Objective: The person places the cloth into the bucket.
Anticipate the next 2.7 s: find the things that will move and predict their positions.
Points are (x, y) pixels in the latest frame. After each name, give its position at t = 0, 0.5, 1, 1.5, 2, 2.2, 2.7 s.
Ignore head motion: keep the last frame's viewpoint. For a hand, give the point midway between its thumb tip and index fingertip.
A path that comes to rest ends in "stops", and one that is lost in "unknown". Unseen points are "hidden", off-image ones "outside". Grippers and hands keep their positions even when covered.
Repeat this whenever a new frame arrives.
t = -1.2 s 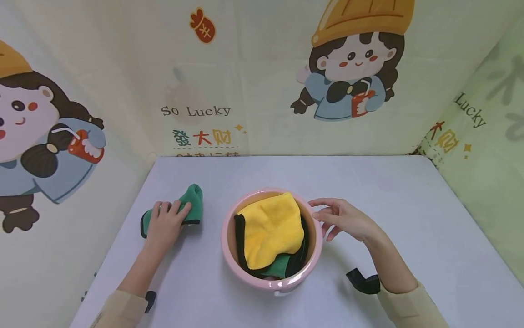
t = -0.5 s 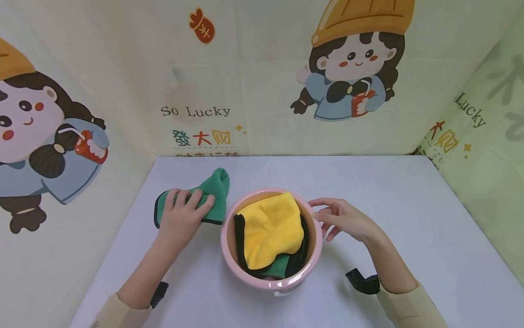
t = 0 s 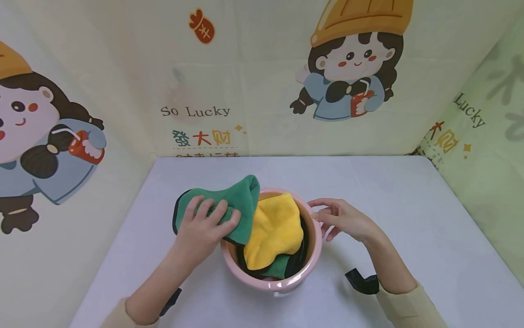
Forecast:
green cloth with black trim: (221, 209) (244, 218) (262, 222) (266, 223) (269, 226) (270, 228) hidden
left hand: (227, 216) (253, 229) (276, 237) (283, 243) (289, 255) (290, 257) unknown

